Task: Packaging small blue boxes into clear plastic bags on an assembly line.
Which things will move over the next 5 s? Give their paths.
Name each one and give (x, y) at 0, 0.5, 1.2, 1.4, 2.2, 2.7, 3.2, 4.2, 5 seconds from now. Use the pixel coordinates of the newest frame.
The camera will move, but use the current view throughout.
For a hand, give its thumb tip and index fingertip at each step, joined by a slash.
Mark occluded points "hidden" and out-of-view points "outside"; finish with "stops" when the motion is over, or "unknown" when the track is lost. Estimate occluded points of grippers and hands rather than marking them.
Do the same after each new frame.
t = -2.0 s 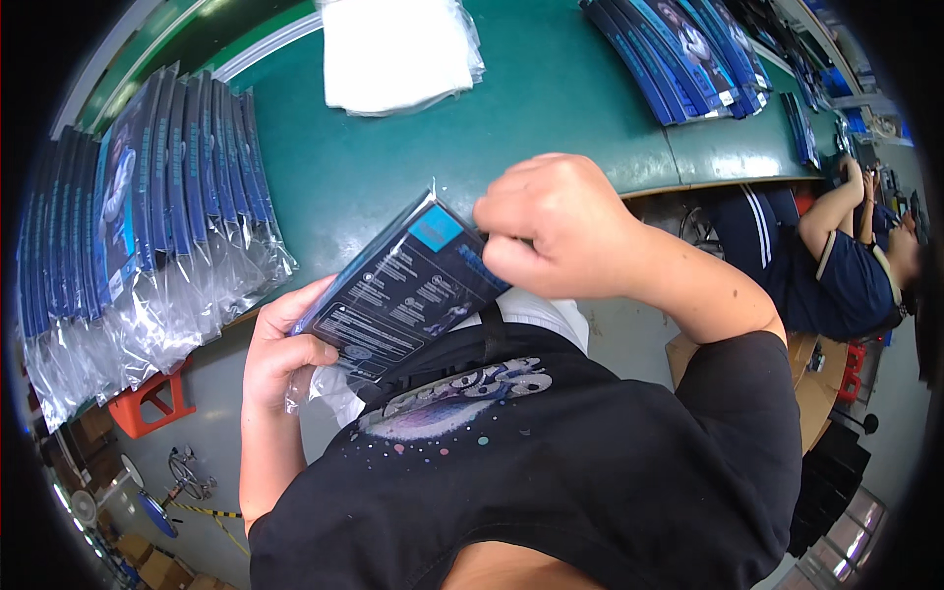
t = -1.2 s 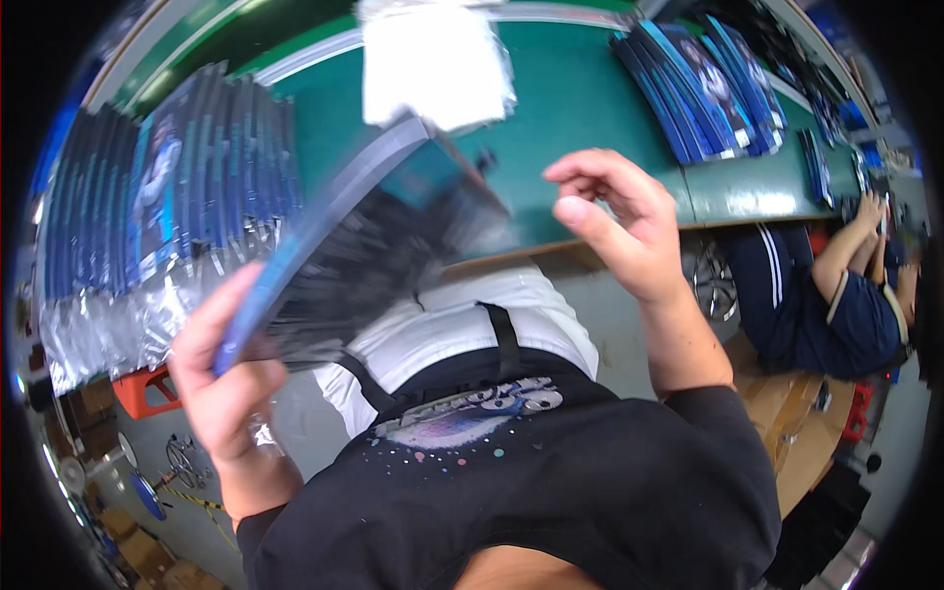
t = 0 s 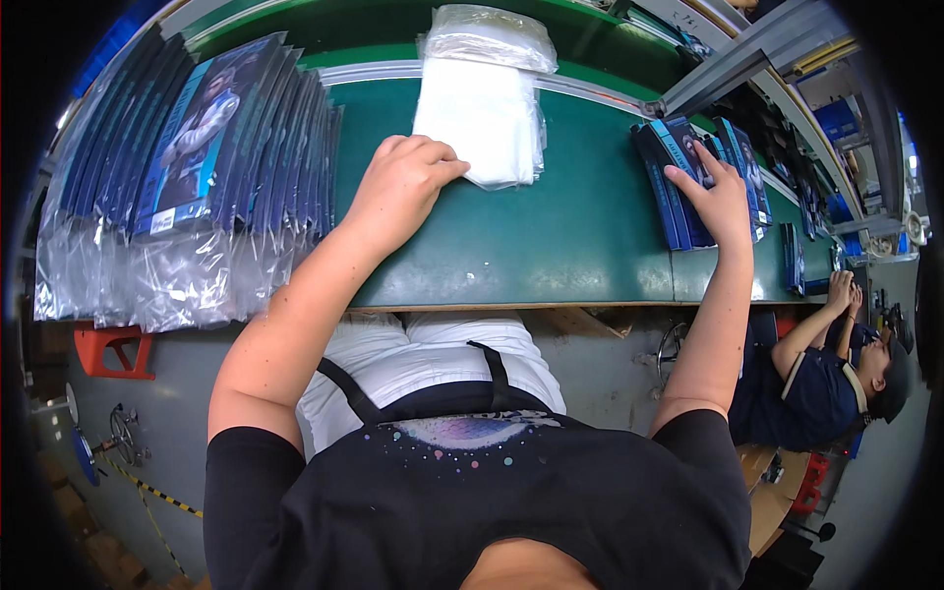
blue battery box: (696, 170) (605, 223) (510, 267) (507, 246) (495, 248) (486, 255) (473, 273) (558, 252) (212, 112)
clear plastic bag: hidden (479, 128) (475, 125) (477, 115) (477, 119) (474, 130) (470, 160) (546, 253) (208, 157)
left hand: (439, 179)/(463, 165) (455, 165)/(462, 151) (433, 161)/(441, 152) (433, 162)/(437, 152) (419, 177)/(442, 152) (431, 161)/(454, 165) (451, 182)/(460, 179) (475, 243)/(527, 249) (170, 177)/(145, 135)
right hand: (672, 170)/(703, 147) (627, 195)/(559, 179) (528, 223)/(504, 179) (529, 199)/(498, 160) (514, 208)/(522, 178) (513, 228)/(519, 208) (501, 253)/(507, 241) (469, 325)/(450, 310) (694, 166)/(707, 161)

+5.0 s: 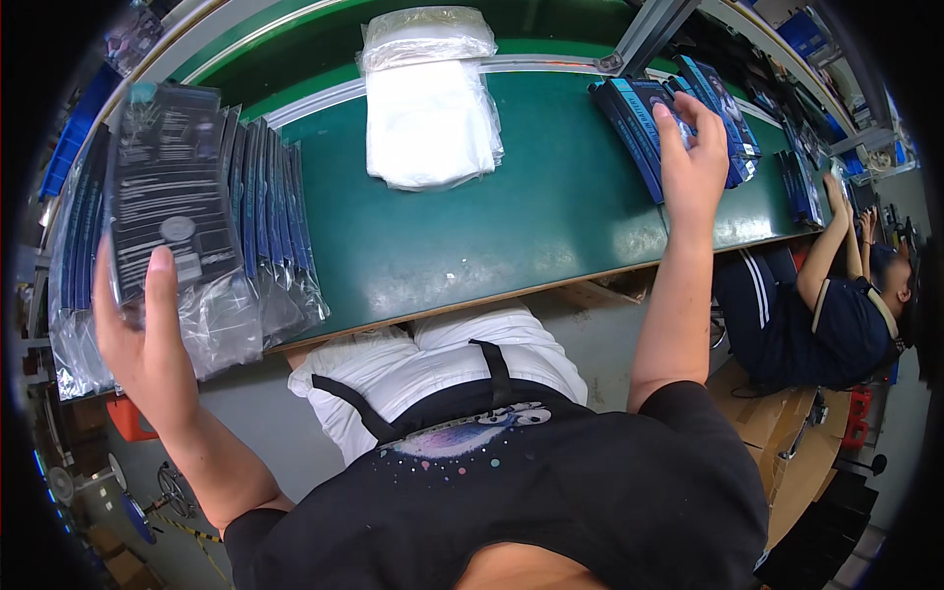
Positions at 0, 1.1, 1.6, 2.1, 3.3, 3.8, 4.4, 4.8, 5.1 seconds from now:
blue box in clear bag: (168, 210) (168, 210) (220, 138) hidden hidden hidden hidden hidden hidden
blue battery box: (171, 189) (156, 197) (178, 185) (200, 170) (170, 182) stops
blue battery box: (656, 118) (656, 118) (656, 118) (656, 118) (619, 122) (568, 199) (490, 242) (486, 224) (490, 235)
stack of bagged blue boxes: (199, 248) (199, 248) (174, 243) (166, 237) (173, 232) stops
clear plastic bag: (180, 229) (159, 238) (182, 229) (208, 219) (174, 224) stops
right hand: (658, 111)/(672, 102) (519, 146)/(533, 78) (269, 95)/(311, 143) (245, 90)/(239, 154) (591, 153)/(640, 113) (581, 167)/(527, 166) (491, 202)/(467, 166) (491, 192)/(488, 151) (498, 199)/(498, 170)

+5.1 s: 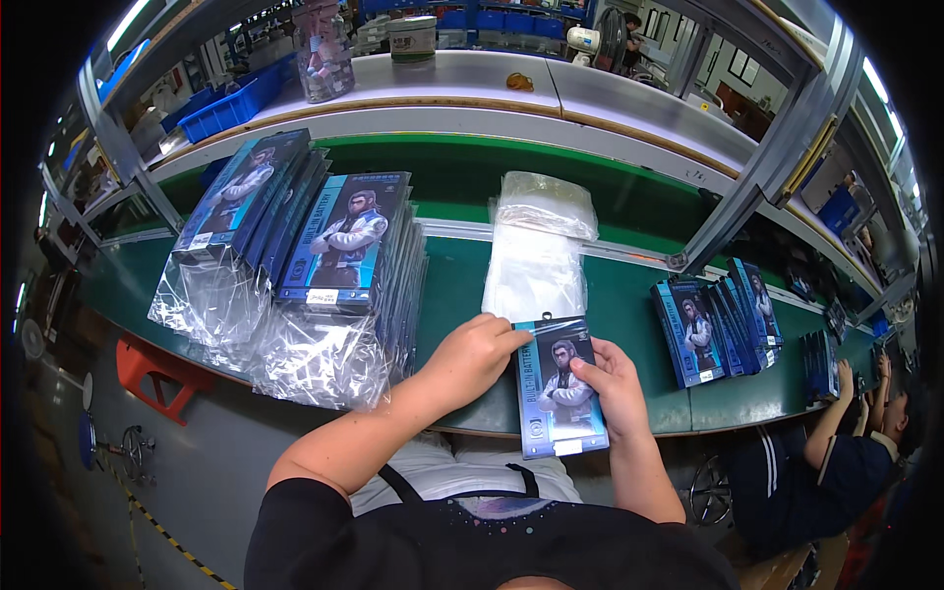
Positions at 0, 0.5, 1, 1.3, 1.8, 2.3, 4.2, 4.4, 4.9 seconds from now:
blue battery box: (561, 388) (519, 365) (617, 318) (593, 380) (543, 401) (401, 190) (347, 223) stops
blue battery box: (693, 330) (693, 330) (693, 330) (693, 330) (693, 330) (693, 330) (574, 404) (571, 396) (570, 389)
clear plastic bag: (534, 283) (492, 309) (623, 349) (586, 385) (520, 412) (398, 202) (344, 258) stops
left hand: (508, 349)/(528, 332) (502, 307)/(519, 309) (548, 394)/(588, 395) (539, 365)/(567, 365) (472, 408)/(522, 360) (363, 276)/(383, 197) (512, 315)/(515, 313) (514, 310)/(516, 311) (504, 318)/(514, 310)
right hand: (575, 362)/(579, 339) (548, 422)/(565, 349) (667, 370)/(694, 333) (535, 426)/(526, 406) (636, 363)/(625, 374) (680, 326)/(674, 323) (577, 367)/(563, 336) (575, 369)/(568, 332) (576, 363)/(580, 325)

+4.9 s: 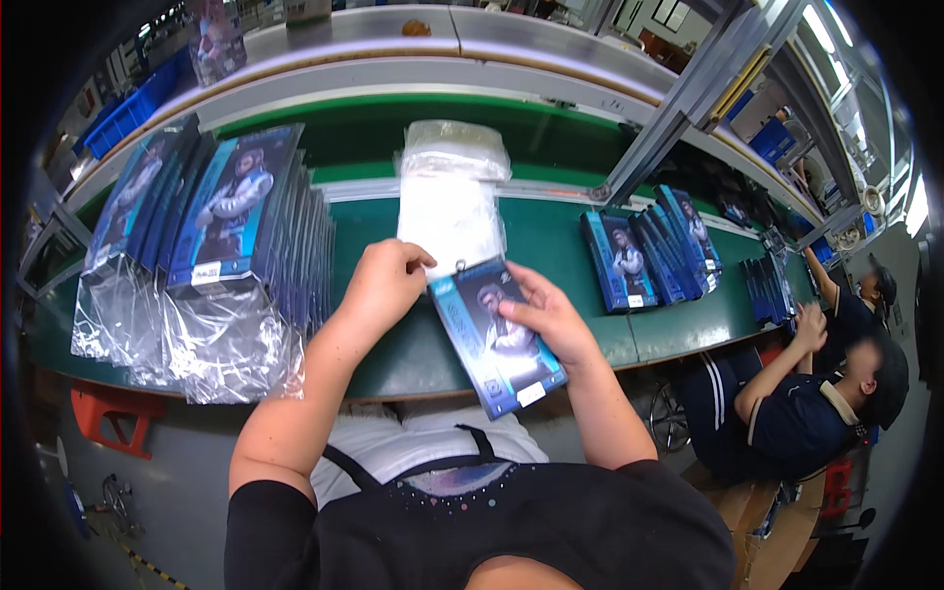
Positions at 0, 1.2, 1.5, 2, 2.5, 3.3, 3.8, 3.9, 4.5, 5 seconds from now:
blue battery box: (499, 336) (517, 224) (570, 326) (447, 281) (223, 178) (213, 205) stops
blue battery box: (624, 261) (624, 261) (624, 261) (612, 249) (555, 264) (524, 358) (505, 368) (502, 371) (495, 349) (455, 323)
blue battery box: hidden hidden hidden hidden (608, 260) (573, 291) stops
clear plastic bag: (450, 229) (516, 252) (541, 326) (420, 301) (220, 192) (210, 243) stops
clear plastic bag: hidden hidden hidden hidden hidden (453, 236) (452, 237) (451, 238) (463, 253) (432, 284)
left hand: (418, 273)/(428, 263) (497, 314)/(509, 311) (476, 302)/(510, 318) (342, 367)/(347, 252) (236, 237)/(218, 185) (438, 300)/(449, 288) (426, 290)/(425, 289) (422, 293)/(424, 289) (437, 317)/(432, 276) (423, 261)/(438, 254)
right hand: (501, 308)/(501, 268) (542, 319)/(584, 253) (496, 362)/(485, 339) (583, 276)/(610, 253) (538, 305)/(594, 251) (553, 334)/(525, 310) (509, 329)/(484, 302) (506, 331)/(486, 303) (506, 319)/(512, 311) (489, 404)/(500, 286)

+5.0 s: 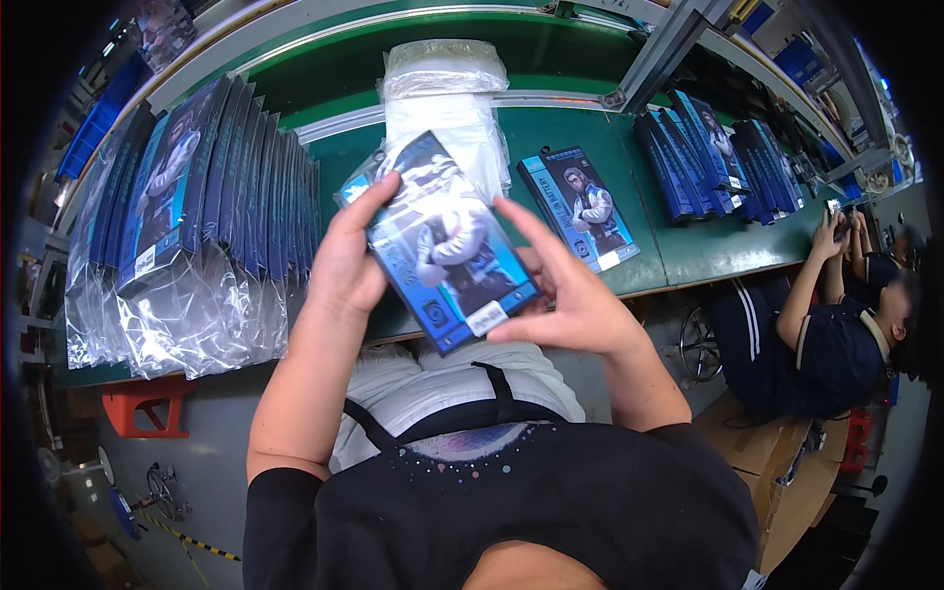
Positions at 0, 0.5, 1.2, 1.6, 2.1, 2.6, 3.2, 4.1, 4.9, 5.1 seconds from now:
blue battery box: (447, 248) (562, 266) (461, 138) (478, 165) (575, 179) (573, 183) (530, 176) (563, 172) (508, 190) (503, 176)
clear plastic bag: (420, 206) (546, 282) (447, 202) (460, 205) (548, 213) (537, 219) (501, 219) (524, 214) (491, 217) (485, 205)
left hand: (407, 183)/(428, 174) (442, 208)/(515, 231) (386, 181)/(429, 163) (412, 215)/(430, 149) (469, 265)/(470, 241) (435, 253)/(443, 254) (401, 210)/(436, 199) (415, 239)/(421, 219) (454, 217)/(463, 187) (438, 231)/(444, 185)
right hand: (494, 338)/(501, 202) (590, 234)/(563, 235) (478, 276)/(460, 288) (520, 220)/(499, 214) (601, 196)/(570, 172) (601, 207)/(571, 188) (571, 188)/(550, 165) (606, 175)/(582, 156) (543, 192)/(526, 177) (547, 192)/(531, 169)

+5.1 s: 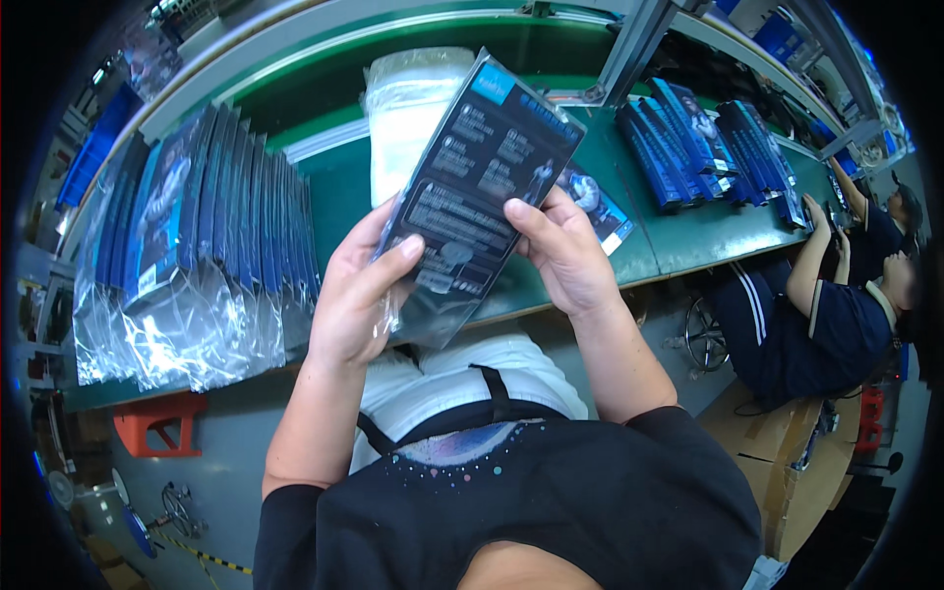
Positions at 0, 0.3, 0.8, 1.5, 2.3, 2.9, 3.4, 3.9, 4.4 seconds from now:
blue battery box: (479, 180) (455, 223) (140, 134) (155, 184) stops
blue battery box: (596, 209) (596, 209) (596, 209) (596, 209) (562, 204) (459, 269) (467, 263) (451, 260) (430, 270)
clear plastic bag: (465, 209) (440, 239) (141, 146) (161, 226) stops
clear plastic bag: hidden hidden hidden hidden (424, 163) (424, 149) (424, 150) (421, 151) (405, 170)
left hand: (416, 239)/(422, 194) (390, 282)/(389, 218) (138, 252)/(111, 191) (435, 251)/(443, 218) (400, 210)/(409, 195) (390, 198)/(396, 193) (386, 212)/(395, 198) (383, 213)/(401, 184) (402, 207)/(402, 196)
right hand: (519, 192)/(505, 170) (581, 160)/(571, 141) (611, 154)/(592, 157) (578, 166)/(595, 151) (593, 175)/(537, 184) (472, 220)/(448, 197) (477, 218)/(473, 186) (472, 220)/(478, 183) (469, 234)/(484, 231)

